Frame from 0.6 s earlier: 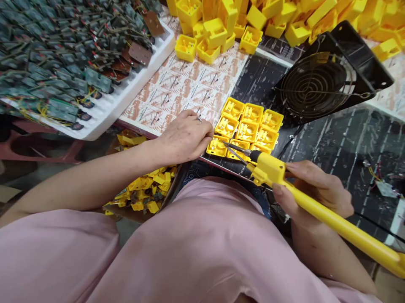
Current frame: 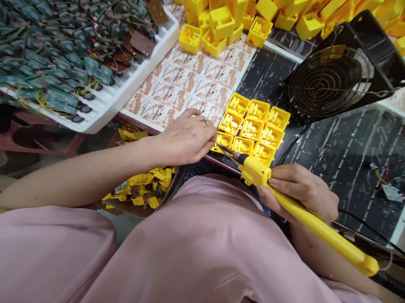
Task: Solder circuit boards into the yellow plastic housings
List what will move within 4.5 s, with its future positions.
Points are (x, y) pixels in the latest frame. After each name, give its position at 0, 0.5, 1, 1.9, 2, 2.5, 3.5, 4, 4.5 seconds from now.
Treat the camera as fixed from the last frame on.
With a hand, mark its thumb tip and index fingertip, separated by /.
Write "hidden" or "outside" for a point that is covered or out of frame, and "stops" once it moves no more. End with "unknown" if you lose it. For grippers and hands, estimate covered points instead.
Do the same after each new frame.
yellow soldering gun: (288, 203) (289, 205) (297, 208) (313, 199) (304, 199) (294, 194) (298, 166) (299, 154) hidden
left hand: (210, 139)/(207, 145) (211, 139)/(206, 145) (212, 139)/(205, 146) (214, 136)/(209, 141) (210, 131)/(209, 136) (211, 130)/(208, 135) (214, 134)/(210, 138) outside/(146, 13) (229, 72)/(230, 77)
right hand: (254, 180)/(267, 190) (254, 185)/(266, 188) (260, 180)/(271, 187) (274, 174)/(295, 161) (270, 175)/(282, 173) (262, 171)/(274, 179) unknown

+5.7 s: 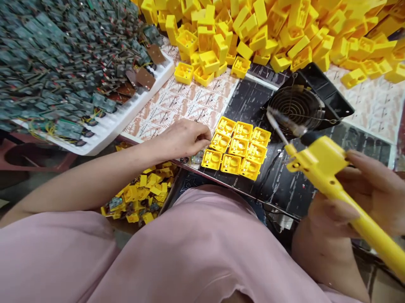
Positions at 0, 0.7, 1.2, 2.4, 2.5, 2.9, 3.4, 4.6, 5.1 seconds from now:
yellow soldering gun: hidden (278, 194) (280, 190) (288, 196) (286, 194) (288, 189) (276, 187) (297, 183) (292, 172)
left hand: (204, 140)/(207, 141) (205, 139)/(203, 142) (207, 134)/(207, 136) (209, 139)/(205, 141) (210, 139)/(207, 141) (211, 131)/(212, 133) (213, 132)/(211, 134) unknown

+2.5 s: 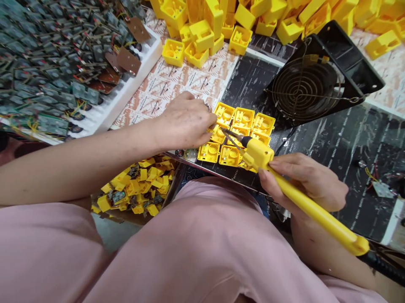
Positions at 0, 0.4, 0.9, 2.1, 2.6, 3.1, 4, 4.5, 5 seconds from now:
yellow soldering gun: (290, 189) (292, 183) (278, 181) (304, 176) (298, 163) (278, 163) (266, 166) (276, 153) (273, 127)
small wired circuit board: hidden hidden hidden hidden hidden hidden (136, 22) (189, 69) (227, 124)
left hand: (206, 129)/(203, 132) (207, 121)/(209, 122) (209, 121)/(208, 124) unknown
right hand: (257, 169)/(266, 167) (259, 161)/(267, 164) (247, 161)/(259, 168) (277, 154)/(283, 140) (281, 155)/(280, 129) (263, 147)/(251, 139) (250, 152)/(239, 151) (242, 143)/(243, 139) (234, 136)/(238, 126)

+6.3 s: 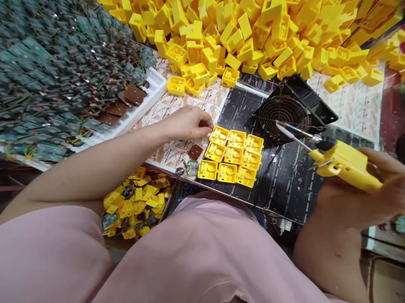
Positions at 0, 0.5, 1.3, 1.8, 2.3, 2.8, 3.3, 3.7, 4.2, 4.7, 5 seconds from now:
yellow soldering gun: (354, 168) (284, 177) (278, 175) (279, 174) (289, 176) (281, 176) (268, 175) (280, 177) (296, 177) (302, 184) (301, 182)
small wired circuit board: hidden hidden hidden hidden hidden hidden hidden hidden hidden (111, 60) (159, 105)
left hand: (204, 130)/(207, 132) (207, 130)/(209, 131) (211, 129)/(211, 131) (212, 129)/(214, 130) (212, 130)/(212, 129) (207, 132)/(207, 136) (208, 133)/(205, 137) (208, 133)/(205, 137) (208, 131)/(209, 128) (131, 69)/(119, 63) (204, 126)/(201, 122)
right hand: outside/(360, 155) (256, 161)/(268, 153) (251, 156)/(258, 165) (254, 158)/(268, 140) (259, 160)/(272, 145) (254, 161)/(261, 149) (241, 163)/(252, 168) (252, 163)/(262, 170) (279, 167)/(288, 146) (267, 163)/(289, 149) (275, 165)/(291, 142)

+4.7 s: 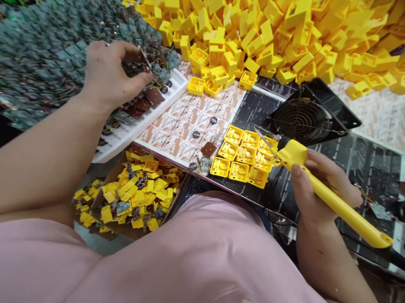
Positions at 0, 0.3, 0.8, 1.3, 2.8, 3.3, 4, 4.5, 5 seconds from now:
yellow soldering gun: (320, 187) (319, 184) (326, 168) (287, 177) (325, 181) (321, 180) (334, 182) (318, 186) (357, 201)
small wired circuit board: (144, 59) (181, 101) (179, 101) (179, 101) (180, 101) (157, 53) (269, 164) (268, 163) hidden
left hand: (162, 67)/(149, 62) (220, 124)/(217, 120) (222, 129)/(224, 135) (224, 130)/(219, 135) (223, 133)/(222, 133) (171, 57)/(171, 71) (261, 180)/(273, 155) (300, 160)/(281, 158) (233, 131)/(235, 132)
right hand: (282, 164)/(308, 150) (292, 165)/(311, 143) (319, 153)/(312, 147) (261, 160)/(268, 167) (320, 177)/(311, 148) (305, 170)/(316, 146) (285, 168)/(304, 169) (279, 174)/(293, 180) (332, 202)/(345, 161)

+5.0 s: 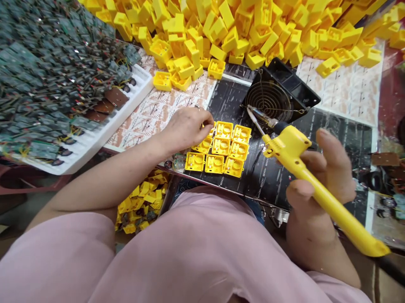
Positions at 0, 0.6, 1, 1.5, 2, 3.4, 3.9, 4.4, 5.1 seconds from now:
yellow soldering gun: (310, 178) (294, 164) (271, 161) (284, 161) (291, 162) hidden hidden (320, 185) (301, 174)
left hand: (205, 125)/(210, 125) (212, 121)/(213, 121) (214, 120)/(212, 121) (213, 121)/(212, 121) (214, 127)/(212, 130) (215, 131)/(215, 133) (168, 70)/(156, 52) unknown
right hand: (289, 183)/(301, 140) (267, 151)/(279, 137) (246, 150)/(256, 156) (258, 148)/(266, 154) (261, 151)/(269, 147) unknown

